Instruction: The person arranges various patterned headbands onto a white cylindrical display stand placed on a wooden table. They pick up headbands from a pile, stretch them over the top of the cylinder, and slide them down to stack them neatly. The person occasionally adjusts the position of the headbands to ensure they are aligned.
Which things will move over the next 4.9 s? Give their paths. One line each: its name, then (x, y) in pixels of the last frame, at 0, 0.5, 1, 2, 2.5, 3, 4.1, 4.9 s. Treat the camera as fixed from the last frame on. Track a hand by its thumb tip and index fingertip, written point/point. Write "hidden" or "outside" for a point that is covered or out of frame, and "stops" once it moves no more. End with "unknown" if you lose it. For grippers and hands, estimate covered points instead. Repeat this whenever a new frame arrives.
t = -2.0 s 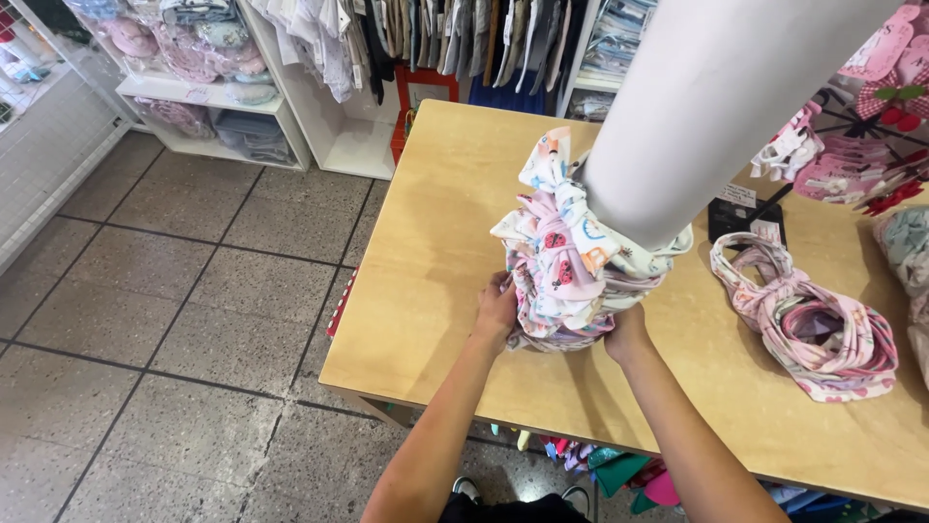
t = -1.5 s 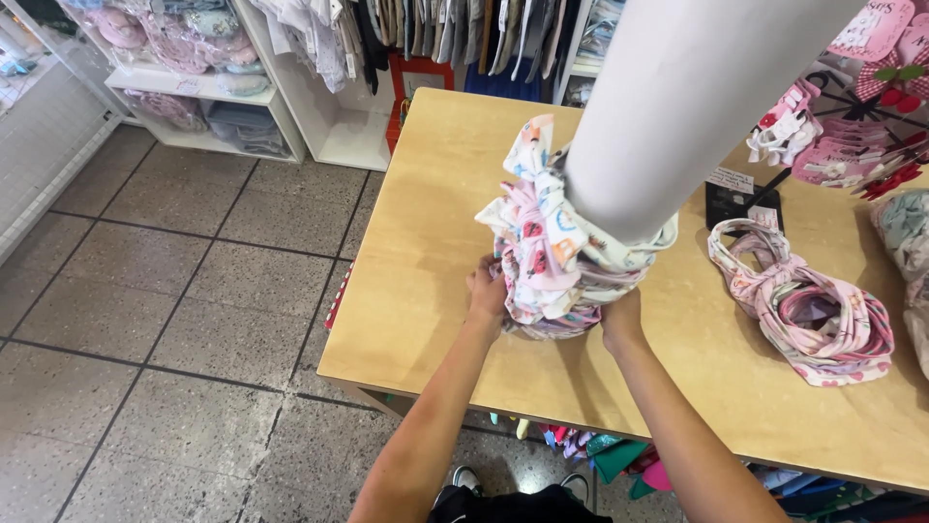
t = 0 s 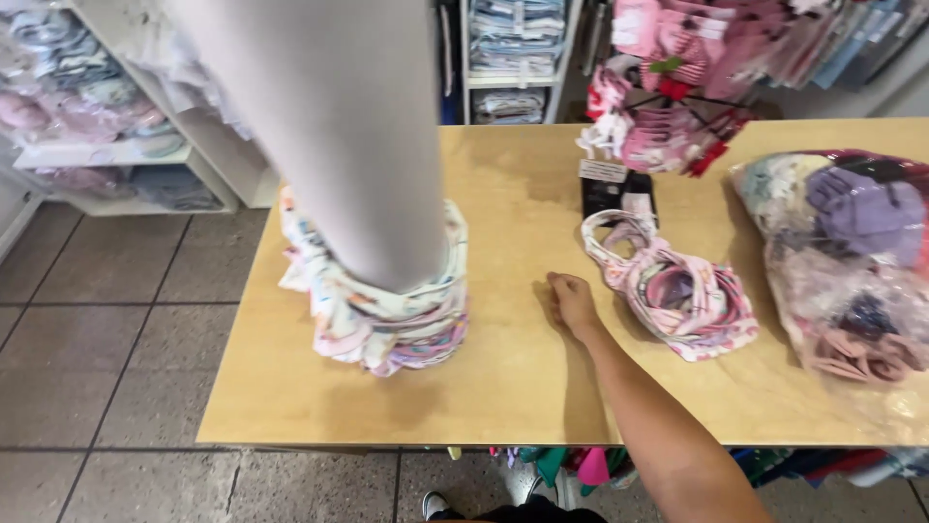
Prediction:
pale pink printed knotted headband: (653, 276) (653, 276) (662, 286) (598, 329) (582, 333) (532, 340) hidden outside
right hand: (549, 278)/(546, 290) (531, 279)/(531, 293) (589, 379)/(588, 368) (577, 383)/(585, 351) (583, 354)/(571, 331) (549, 390)/(533, 385) unknown

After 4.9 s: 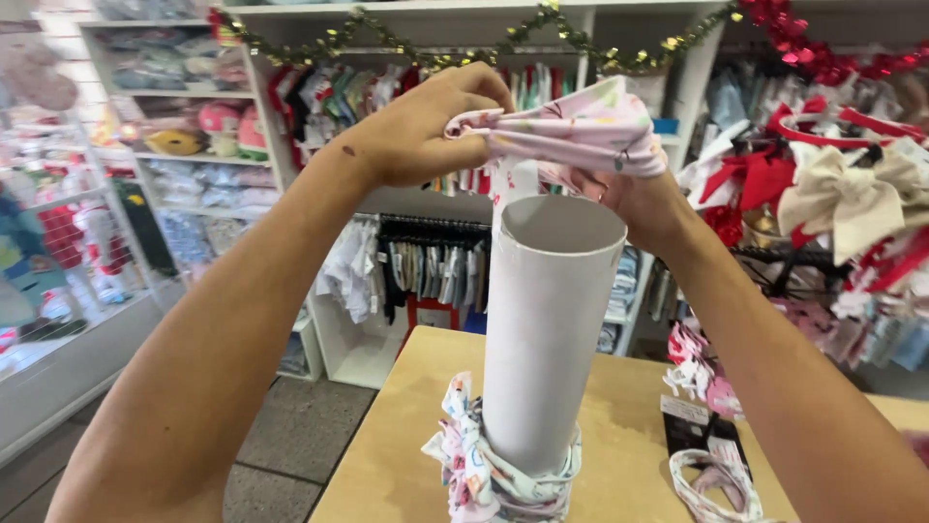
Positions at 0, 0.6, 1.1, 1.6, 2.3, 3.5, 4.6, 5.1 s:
pale pink printed knotted headband: (566, 131) (551, 165) (566, 228) (556, 320) (498, 448) (501, 467) (538, 466) (538, 466)
left hand: (494, 146)/(493, 159) (504, 281)/(490, 196) (512, 279)/(495, 246) (506, 347)/(503, 314) (457, 407)/(460, 356) (446, 465)/(446, 416) unknown
right hand: (609, 124)/(573, 109) (664, 194)/(573, 175) (631, 270)/(684, 151) (617, 373)/(664, 245) (617, 417)/(613, 373) (608, 454)/(562, 417) outside outside

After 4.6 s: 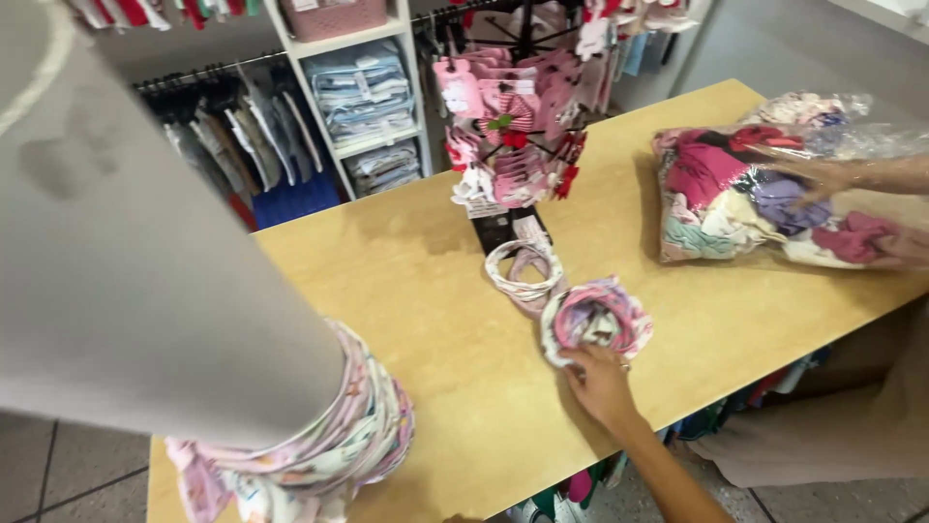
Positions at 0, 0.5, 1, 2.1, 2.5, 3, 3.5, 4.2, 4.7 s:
white animal-print headband: (569, 331) (541, 396) (455, 406) (480, 421) (477, 429) (494, 409) (552, 442) (559, 418) (558, 418)
thin bright pink striped headband: (592, 317) (538, 341) (475, 369) (500, 394) stops
right hand: (564, 370)/(559, 355) (563, 410)/(569, 383) (567, 393)/(565, 360) (550, 396)/(548, 375) (553, 398)/(550, 377) (572, 426)/(553, 385) (570, 399)/(562, 382) (575, 376)/(549, 409) (582, 406)/(567, 397)

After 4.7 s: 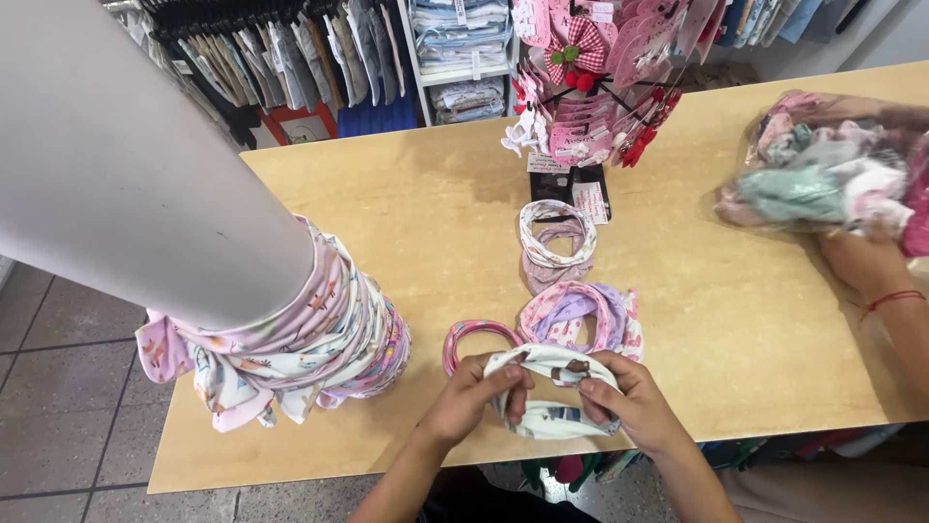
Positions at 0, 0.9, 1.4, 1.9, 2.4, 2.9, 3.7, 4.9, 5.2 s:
white animal-print headband: (552, 389) (585, 352) (569, 324) (571, 358) (582, 360) (599, 384) (605, 439) (452, 478) outside
left hand: (522, 373)/(532, 392) (544, 313)/(554, 313) (555, 339)/(553, 298) (559, 368)/(564, 343) (560, 381)/(561, 371) (576, 400)/(578, 404) (597, 443)/(595, 433) outside/(456, 516) outside
right hand: (583, 386)/(571, 372) (619, 313)/(612, 340) (589, 344)/(597, 330) (583, 345)/(576, 353) (588, 351)/(590, 334) (619, 361)/(610, 344) (570, 398)/(562, 361) (502, 489)/(480, 437) outside

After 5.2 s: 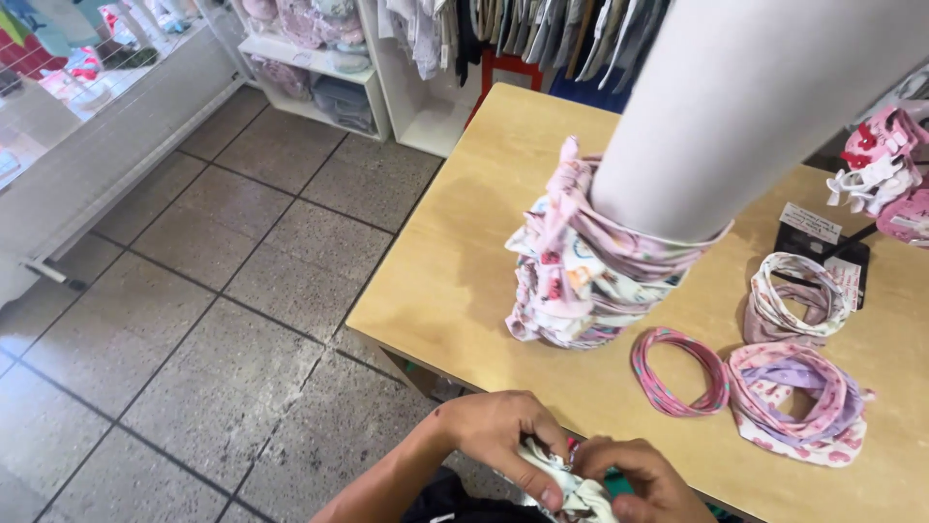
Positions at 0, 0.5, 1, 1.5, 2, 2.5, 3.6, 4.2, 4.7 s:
white animal-print headband: (569, 487) (520, 471) (582, 506) (646, 482) (735, 478) (707, 469) (710, 515) (770, 477) (797, 399)
left hand: (552, 502)/(559, 483) (522, 258)/(544, 213) (538, 227)/(584, 181) (594, 395)/(629, 366) (702, 430)/(722, 393) (667, 439)/(667, 429) outside/(705, 499) (704, 503)/(715, 450) (669, 370)/(686, 371)
right hand: (613, 505)/(582, 486) (527, 514)/(504, 506) outside/(575, 500) (770, 504)/(638, 455) (845, 455)/(787, 458) (803, 487)/(763, 507) (763, 483)/(733, 485) outside (836, 513)/(865, 453)

